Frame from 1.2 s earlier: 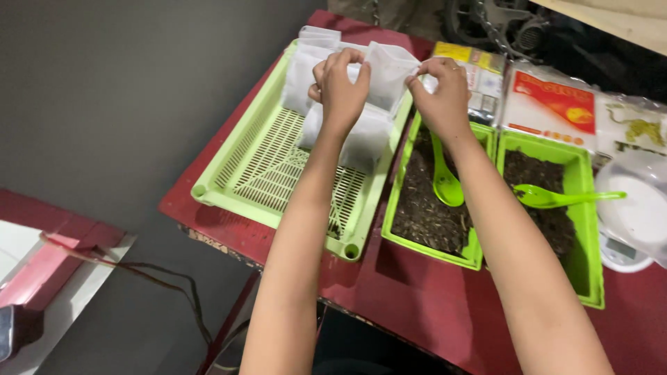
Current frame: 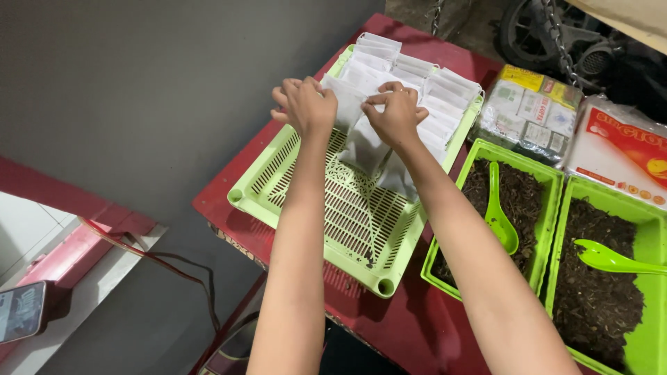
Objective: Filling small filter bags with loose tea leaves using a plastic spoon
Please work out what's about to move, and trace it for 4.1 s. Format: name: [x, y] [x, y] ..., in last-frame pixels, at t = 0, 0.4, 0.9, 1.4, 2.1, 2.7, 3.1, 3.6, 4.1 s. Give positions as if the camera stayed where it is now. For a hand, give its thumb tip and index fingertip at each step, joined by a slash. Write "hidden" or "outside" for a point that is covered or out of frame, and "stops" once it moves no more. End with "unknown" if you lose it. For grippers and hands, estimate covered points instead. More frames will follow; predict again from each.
left hand: [322, 97]/[318, 96] [330, 96]/[322, 82] [417, 103]/[420, 93] [631, 166]/[638, 163] outside outside outside outside outside
right hand: [366, 108]/[365, 105] [379, 110]/[377, 103] [450, 116]/[441, 113] [665, 182]/[653, 178] outside outside outside outside outside

